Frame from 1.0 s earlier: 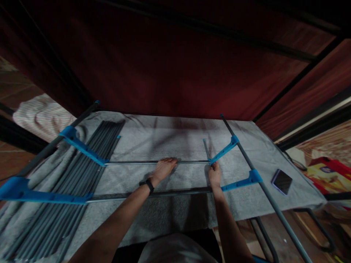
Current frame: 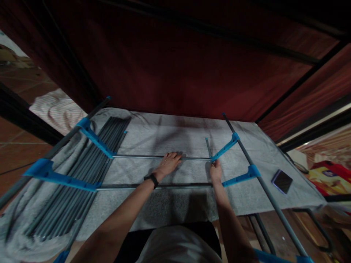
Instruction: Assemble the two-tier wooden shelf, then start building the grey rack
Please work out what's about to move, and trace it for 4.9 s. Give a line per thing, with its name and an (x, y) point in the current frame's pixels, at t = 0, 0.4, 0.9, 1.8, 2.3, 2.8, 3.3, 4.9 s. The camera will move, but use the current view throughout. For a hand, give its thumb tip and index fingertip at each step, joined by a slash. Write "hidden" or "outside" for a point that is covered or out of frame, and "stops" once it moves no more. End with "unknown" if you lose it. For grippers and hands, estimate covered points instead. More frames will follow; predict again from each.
left hand: (180, 162)/(182, 158) (169, 192)/(169, 186) (164, 192)/(166, 190) (167, 202)/(167, 200) (149, 200)/(148, 196) (139, 194)/(137, 201) (131, 183)/(132, 176) (138, 169)/(139, 165)
right hand: (212, 165)/(212, 159) (225, 193)/(227, 187) (223, 188)/(222, 187) (227, 195)/(227, 196) (227, 195)/(228, 195) (227, 193)/(230, 196) (221, 208)/(227, 198) (208, 176)/(217, 167)

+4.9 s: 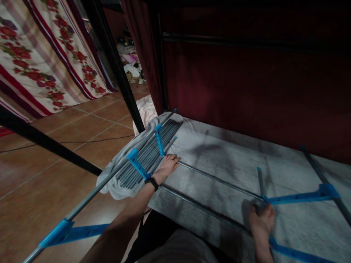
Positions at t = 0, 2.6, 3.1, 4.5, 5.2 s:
grey metal rod: hidden (199, 93) (215, 150) (206, 186) (208, 188)
left hand: (180, 164)/(182, 161) (189, 97)/(186, 98) (208, 154)/(205, 152) (183, 181)/(188, 182) (186, 170)/(188, 164)
right hand: (249, 205)/(265, 201) (230, 203)/(231, 195) (230, 202)/(230, 193) (252, 208)/(252, 204) (251, 212)/(250, 203)

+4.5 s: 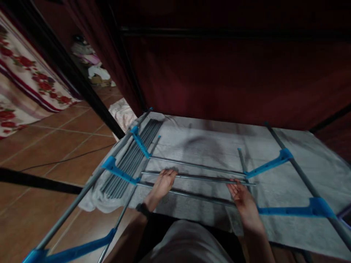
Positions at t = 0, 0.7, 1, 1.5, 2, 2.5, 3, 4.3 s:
left hand: (173, 178)/(178, 177) (173, 166)/(175, 160) (165, 165)/(168, 158) (165, 162)/(170, 159) (165, 160)/(169, 157) (166, 159)/(170, 157) (182, 178)/(186, 174) (163, 166)/(168, 164)
right hand: (237, 185)/(237, 182) (238, 189)/(236, 182) (234, 185)/(233, 183) (232, 182)/(232, 180) (233, 181)/(235, 180) (232, 179)/(233, 179) (237, 180)/(236, 180) (243, 178)/(243, 178)

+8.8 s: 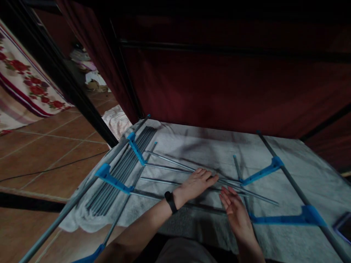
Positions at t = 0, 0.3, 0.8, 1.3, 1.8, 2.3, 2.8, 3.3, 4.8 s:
grey metal rod: (189, 186) (190, 186) (191, 186) (191, 186) (194, 189) (205, 186) (194, 184) (188, 187) (200, 187)
grey metal rod: (208, 176) (202, 176) (189, 157) (189, 158) (191, 164) stops
left hand: (207, 184)/(218, 179) (205, 183)/(216, 179) (196, 164)/(204, 162) (199, 165)/(205, 164) (200, 168)/(203, 168) (197, 177)/(200, 174) (181, 186)/(184, 183) (176, 189)/(178, 187) (149, 179)/(147, 179)
right hand: (229, 196)/(229, 191) (233, 194)/(232, 190) (221, 198)/(218, 190) (219, 196)/(215, 188) (220, 197)/(216, 193) (231, 198)/(230, 194) (236, 193)/(241, 187) (240, 190)/(241, 194) (247, 195)/(244, 195)

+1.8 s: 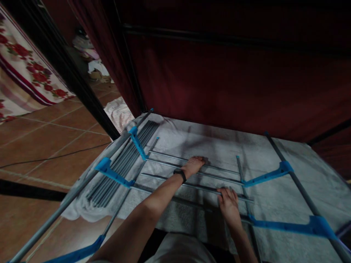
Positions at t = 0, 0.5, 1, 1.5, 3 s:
grey metal rod: (195, 186) (206, 185) (195, 182) (189, 185) (201, 186)
left hand: (202, 166)/(205, 166) (199, 176)/(201, 172) (182, 184)/(185, 181) (176, 186)/(179, 184) (150, 174)/(148, 174)
right hand: (221, 196)/(217, 192) (233, 198)/(231, 195) (237, 195)/(243, 188) (243, 192)/(244, 196) (249, 197)/(246, 197)

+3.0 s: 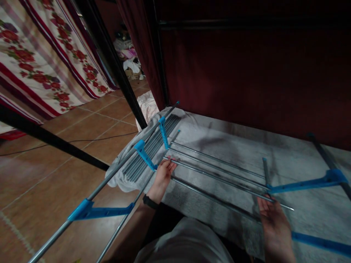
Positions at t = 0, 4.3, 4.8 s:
grey metal rod: (220, 180) (212, 178) (215, 180)
left hand: (172, 161)/(170, 160) (168, 153)/(171, 157) (160, 155)/(166, 155)

